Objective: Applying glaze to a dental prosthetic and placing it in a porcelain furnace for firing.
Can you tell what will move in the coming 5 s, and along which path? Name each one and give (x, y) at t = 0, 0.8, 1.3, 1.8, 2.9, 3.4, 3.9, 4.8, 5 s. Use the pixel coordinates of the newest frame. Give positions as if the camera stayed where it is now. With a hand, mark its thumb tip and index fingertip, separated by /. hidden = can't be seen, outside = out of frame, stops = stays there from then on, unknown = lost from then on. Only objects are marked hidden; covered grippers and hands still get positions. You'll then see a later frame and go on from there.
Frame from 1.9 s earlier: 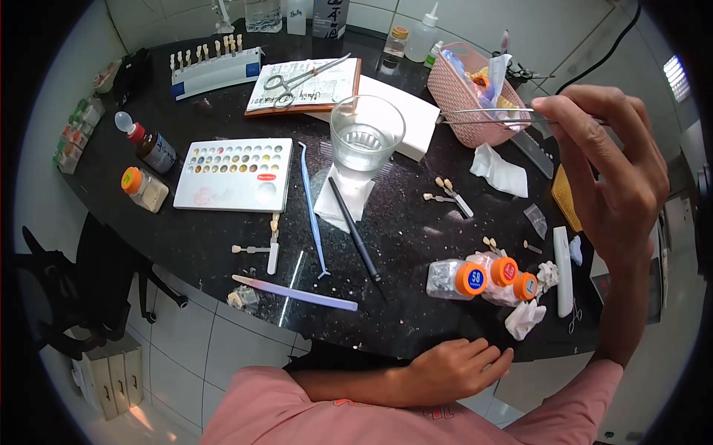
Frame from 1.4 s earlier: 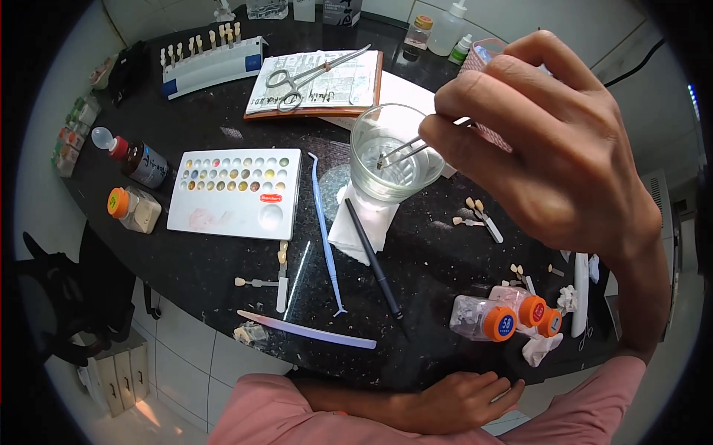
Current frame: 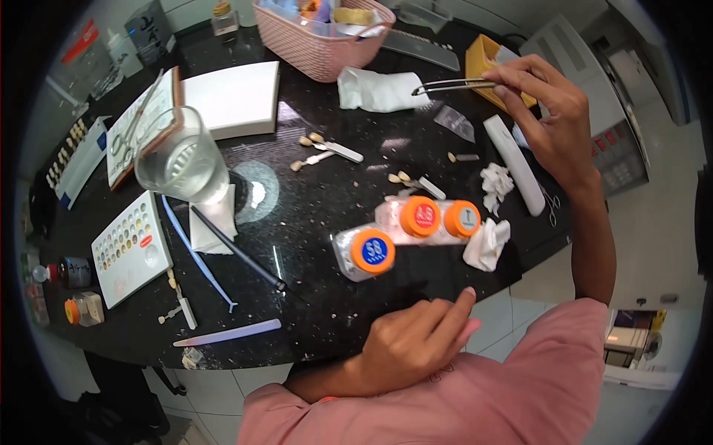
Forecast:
metal tweezers: (466, 83) (553, 179) (523, 212) hidden (524, 223) stops
yellow plastic basket with dental casts: (490, 65) (490, 65) (490, 65) (490, 65) (490, 65) (490, 65) (490, 65) (487, 65) (514, 72)
left hand: (464, 320)/(467, 292) (440, 287)/(448, 271) (469, 280)/(471, 259) (464, 280)/(470, 256) (443, 296)/(452, 270) (527, 261)/(538, 226) (462, 97)/(445, 104) (450, 72)/(440, 79) (465, 72)/(444, 82)
right hand: (503, 90)/(495, 75) (561, 192)/(561, 179) (526, 222)/(533, 212) (466, 192)/(465, 184) (506, 170)/(498, 163) (561, 200)/(548, 195) (621, 237)/(609, 234) (672, 176)/(660, 164) (674, 176)/(666, 171)

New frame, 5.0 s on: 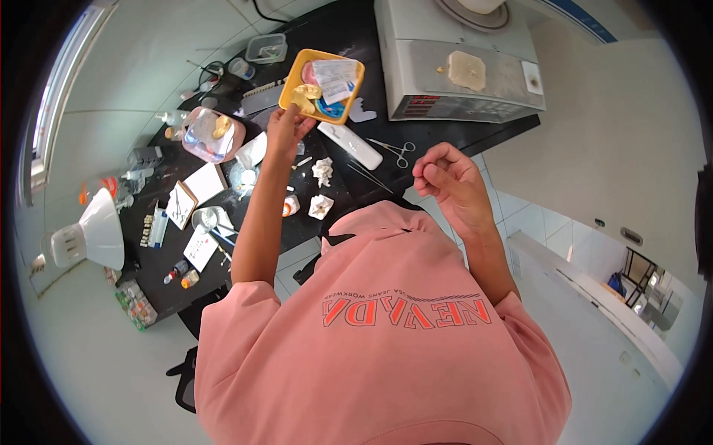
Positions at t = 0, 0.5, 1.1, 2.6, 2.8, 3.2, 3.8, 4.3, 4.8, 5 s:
yellow plastic basket with dental casts: (322, 87) (361, 149) (498, 217) (660, 265) (672, 247) (690, 229) (679, 181) (679, 153) (678, 132) (675, 119)
left hand: (295, 104)/(294, 106) (321, 164)/(311, 154) (422, 203)/(410, 178) (624, 239)/(619, 230) (637, 222)/(632, 213) (659, 201)/(654, 194) (657, 175)/(649, 167) (660, 153)/(653, 145) (657, 130)/(650, 123) (654, 119)/(646, 113)
right hand: (429, 167)/(423, 160) (425, 174)/(438, 149) (505, 222)/(516, 214) (665, 264)/(665, 263) (667, 251)/(666, 249) (669, 238)/(669, 237) (665, 181)/(666, 180) (661, 151)/(661, 150) (669, 132)/(670, 129) (661, 127)/(657, 123)

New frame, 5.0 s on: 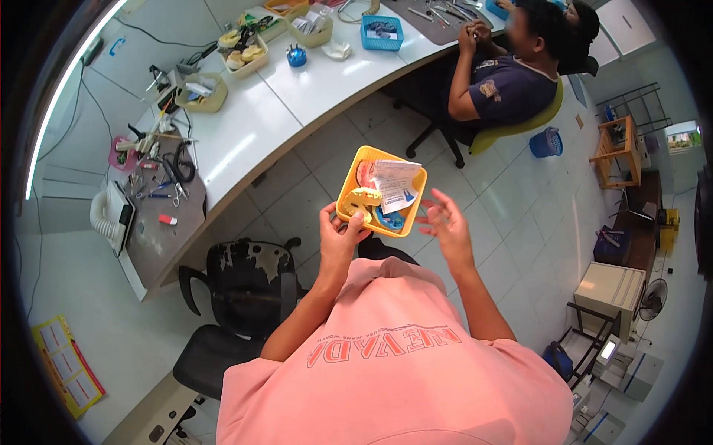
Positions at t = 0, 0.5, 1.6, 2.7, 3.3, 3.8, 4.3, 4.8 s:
yellow plastic basket with dental casts: (381, 191) (388, 90) (420, 24) stops
blue plastic basket: (381, 32) (381, 32) (381, 32) (381, 32) (381, 32) (381, 32) (381, 32) (389, 174)
left hand: (360, 212)/(343, 204) (370, 118)/(353, 121) (313, 193)/(310, 195) (406, 323)/(407, 321) (327, 337)/(325, 335) (316, 351)/(316, 349) (302, 339)/(304, 336) (279, 274)/(279, 266)
right hand: (426, 208)/(433, 191) (407, 126)/(408, 118) (424, 41)/(427, 44) (361, 99)/(354, 104) (169, 255)/(168, 298) (247, 338)/(238, 340) (422, 211)/(396, 214) (408, 220)/(402, 199)

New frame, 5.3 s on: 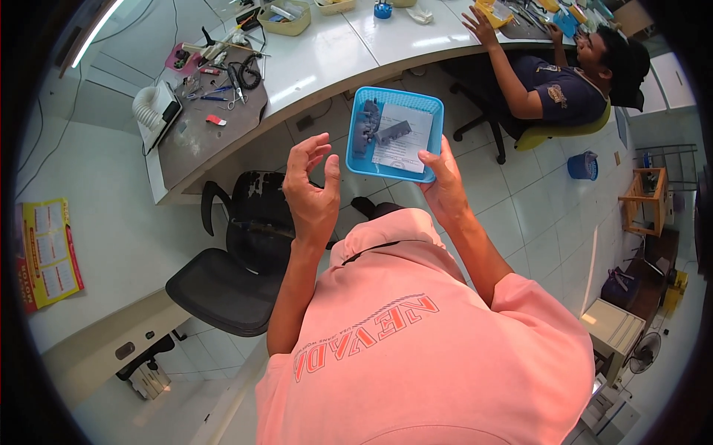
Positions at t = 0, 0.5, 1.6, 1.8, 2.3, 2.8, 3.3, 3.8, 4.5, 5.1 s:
blue plastic basket: (394, 135) (354, 140) (336, 81) (332, 82) (325, 86) (321, 88) (325, 90) (327, 89) stops
gray dental model: (393, 132) (349, 124) (307, 46) (302, 49) (291, 52) (289, 59) (294, 63) (300, 64) (325, 66) (325, 66)
left hand: (333, 156)/(327, 139) (339, 139)/(337, 121) (312, 48)/(299, 30) (310, 49)/(295, 30) (295, 48)/(284, 37) (296, 55)/(283, 43) (297, 56)/(291, 47) (298, 56)/(295, 49) (290, 55)/(289, 48) (305, 71)/(301, 64)
right hand: (423, 153)/(424, 127) (368, 137)/(383, 116) (344, 27)/(356, 24) (338, 27)/(351, 23) (328, 30)/(339, 27) (324, 35)/(336, 25) (330, 42)/(340, 29) (334, 39)/(343, 30) unknown

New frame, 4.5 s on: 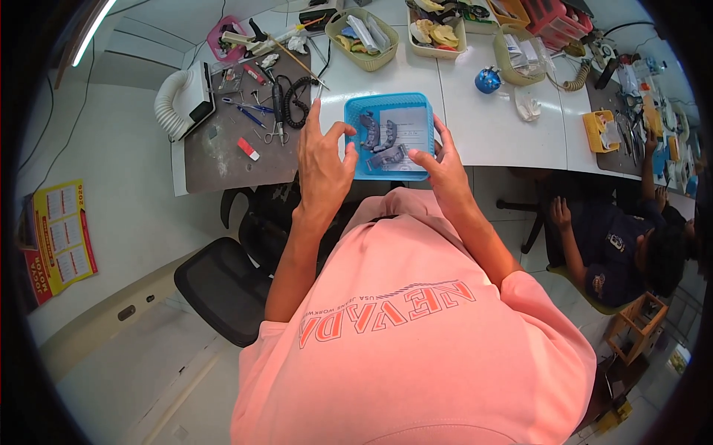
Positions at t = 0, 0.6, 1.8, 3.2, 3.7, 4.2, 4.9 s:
blue plastic basket: (388, 138) (389, 146) (321, 151) (212, 398) (194, 382) (169, 374) (141, 375)
small tooth crown: hidden hidden (324, 159) (216, 394) (205, 397) hidden hidden
left hand: (346, 141)/(347, 129) (360, 152)/(359, 141) (317, 166)/(319, 149) (218, 396)/(211, 390) (206, 399)/(205, 396) (180, 377)/(180, 377) (167, 359)/(166, 359)

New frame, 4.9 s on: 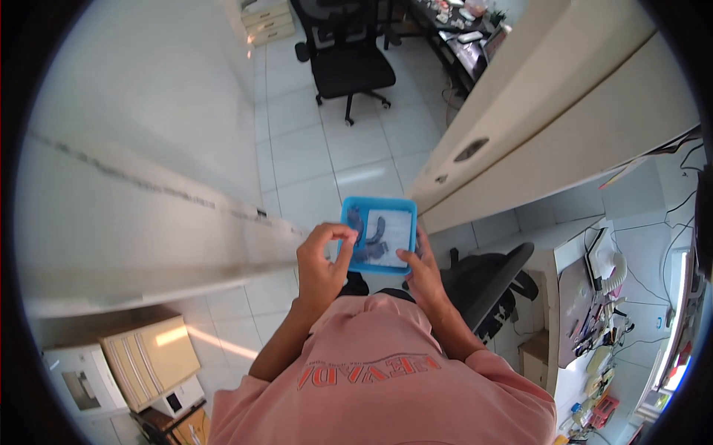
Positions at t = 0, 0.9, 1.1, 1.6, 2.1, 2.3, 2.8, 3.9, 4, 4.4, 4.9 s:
blue plastic basket: (378, 235) (342, 118) (366, 100) (387, 63) (484, 110) (504, 127) (513, 121) (513, 113) stops
left hand: (350, 239)/(348, 237) (343, 127)/(343, 125) (370, 107)/(368, 106) (373, 46)/(374, 46) (363, 38)/(366, 46) (375, 34)/(379, 39) (420, 18)/(424, 22) (430, 24)/(429, 34) (429, 26)/(428, 36) (413, 62)/(413, 73) (338, 92)/(337, 96)
right hand: (400, 251)/(412, 221) (352, 137)/(369, 127) (372, 125)/(391, 118) (394, 83)/(410, 90) (492, 134)/(492, 141) (511, 149)/(508, 158) (518, 148)/(517, 161) (379, 114)/(377, 118) (380, 114)/(378, 118) (394, 111)/(388, 119) (364, 185)/(365, 194)

